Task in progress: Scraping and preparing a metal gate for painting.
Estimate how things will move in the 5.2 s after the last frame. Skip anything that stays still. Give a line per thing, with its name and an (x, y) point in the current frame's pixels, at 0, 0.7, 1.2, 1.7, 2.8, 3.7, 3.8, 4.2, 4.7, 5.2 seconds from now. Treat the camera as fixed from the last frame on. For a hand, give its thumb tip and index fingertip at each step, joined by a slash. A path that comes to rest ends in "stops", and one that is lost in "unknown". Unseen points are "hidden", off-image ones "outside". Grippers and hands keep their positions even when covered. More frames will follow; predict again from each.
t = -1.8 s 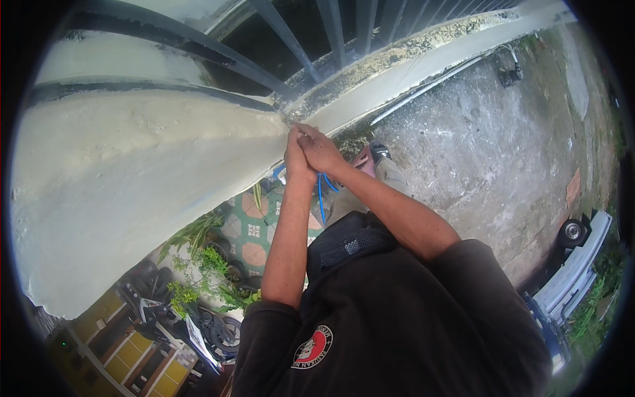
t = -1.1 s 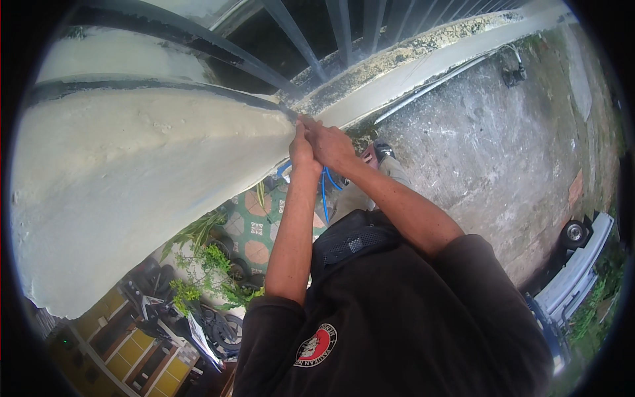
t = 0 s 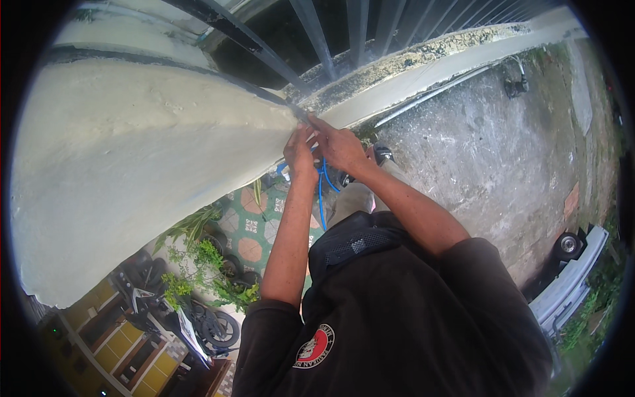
white-handled knife: (309, 123) (318, 113) (328, 113) (330, 111) (333, 109) (342, 95) (342, 99) (330, 105) (341, 110) (334, 104)
left hand: (302, 125)/(306, 124) (315, 113)/(317, 112) (324, 110)/(327, 110) (325, 111)/(328, 111) (329, 105)/(329, 104) (336, 95)/(336, 95) (339, 95)/(341, 95) (324, 101)/(328, 100) (337, 103)/(338, 104) (328, 110)/(334, 114)
right hand: (320, 133)/(314, 113) (326, 129)/(320, 107) (336, 126)/(328, 105) (332, 119)/(330, 104) (341, 117)/(335, 98) (347, 110)/(342, 93) (349, 109)/(344, 92) (333, 113)/(331, 95) (343, 116)/(341, 99) (335, 111)/(341, 114)

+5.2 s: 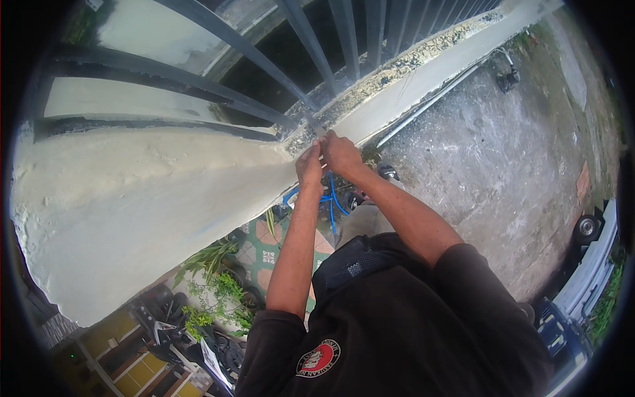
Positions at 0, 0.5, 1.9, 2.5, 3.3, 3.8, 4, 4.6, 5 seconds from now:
white-handled knife: (321, 134) (309, 138) (335, 135) (324, 136) (351, 134) (336, 111) (334, 110) (365, 124) (353, 105)
left hand: (315, 141)/(323, 143) (302, 141)/(310, 142) (305, 159)/(309, 161) (300, 148)/(300, 147) (250, 78)/(263, 95) (248, 85)/(262, 101) stops
right hand: (322, 140)/(330, 142) (306, 140)/(310, 146) (338, 140)/(341, 139) (328, 152)/(321, 131) (350, 151)/(349, 134) (343, 126)/(337, 111) (345, 125)/(338, 112) (367, 135)/(364, 120) (362, 118)/(357, 107)

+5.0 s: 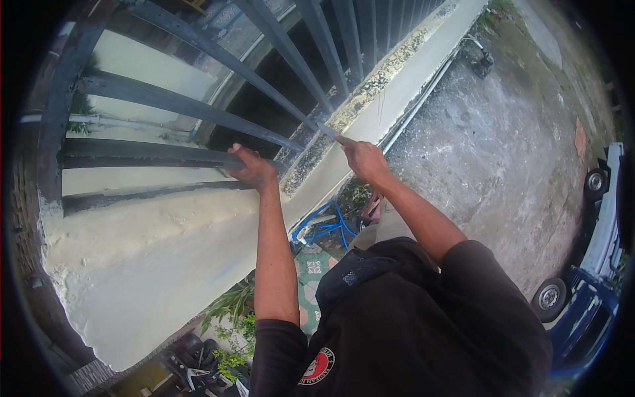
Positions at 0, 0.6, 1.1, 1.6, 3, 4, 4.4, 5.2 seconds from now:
white-handled knife: (334, 136) (331, 133) (349, 126) (350, 122) (359, 110) (370, 110) (376, 134) (367, 168)
right hand: (345, 147)/(339, 137) (344, 142)/(337, 132) (358, 137)/(354, 126) (356, 130)/(350, 121) (355, 116)/(350, 113) (372, 122)/(370, 103) (381, 148)/(378, 131) (373, 177)/(376, 185)

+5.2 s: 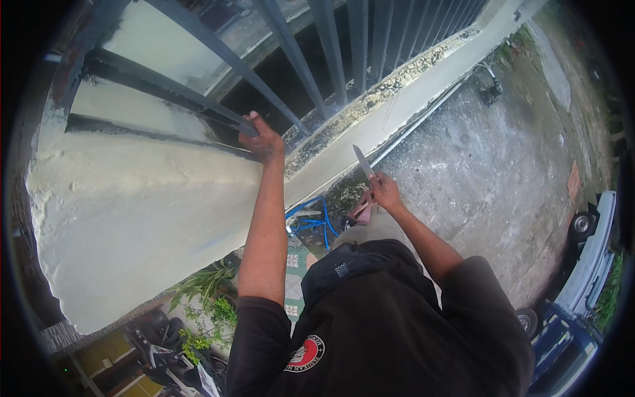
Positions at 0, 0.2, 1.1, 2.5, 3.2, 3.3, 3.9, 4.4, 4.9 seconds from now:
white-handled knife: (366, 167) (349, 159) (249, 51) (190, 45) (200, 27) (190, 12) (182, 19) (175, 15) (187, 33)
left hand: (251, 110)/(261, 123) (256, 110)/(264, 123) (282, 110)/(263, 111) (120, 51)/(103, 9) stops
right hand: (371, 176)/(372, 184) (354, 169)/(359, 175) (291, 63)/(257, 45) (237, 14)/(154, 59) (244, 8)/(161, 48) outside/(161, 32) outside/(159, 40) (238, 1)/(155, 41) (243, 3)/(153, 45)

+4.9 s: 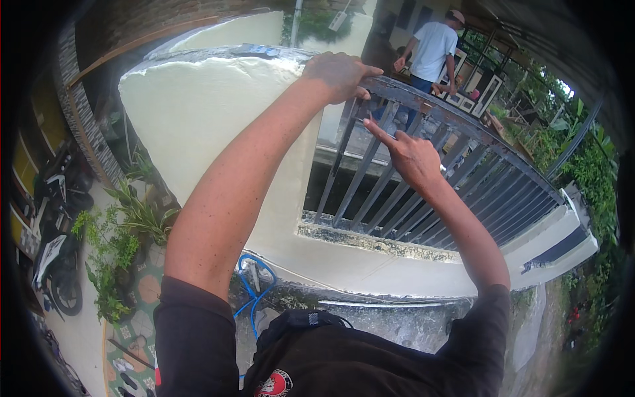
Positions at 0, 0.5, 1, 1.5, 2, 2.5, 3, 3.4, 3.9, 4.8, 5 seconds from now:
white-handled knife: (378, 128) (376, 122) (369, 128) (383, 126) (392, 118) (388, 116) (383, 119) (383, 118) (384, 124) (383, 130) (371, 139)
right hand: (399, 143)/(370, 116) (395, 144)/(370, 109) (393, 146)/(364, 114) (406, 143)/(377, 116) (409, 142)/(386, 113) (406, 142)/(378, 117) (401, 142)/(372, 119) (402, 142)/(373, 116) (401, 148)/(373, 124) (399, 151)/(371, 129) (395, 157)/(364, 137)

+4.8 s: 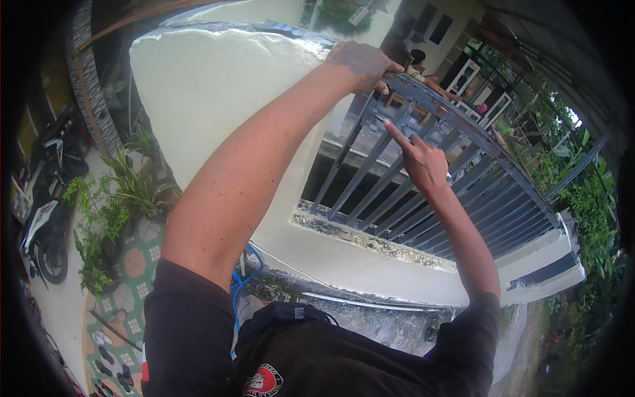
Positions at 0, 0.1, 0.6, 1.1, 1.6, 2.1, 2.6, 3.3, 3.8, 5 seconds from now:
white-handled knife: (393, 127) (380, 135) (375, 135) (379, 136) (378, 140) (379, 136) (376, 137) (396, 104) (382, 135) (382, 136)
right hand: (407, 150)/(382, 124) (402, 155)/(374, 131) (397, 155)/(368, 131) (402, 154)/(371, 133) (402, 156)/(374, 130) (398, 153)/(373, 125) (396, 158)/(371, 131) (410, 132)/(390, 97) (401, 155)/(377, 128) (400, 159)/(376, 130)

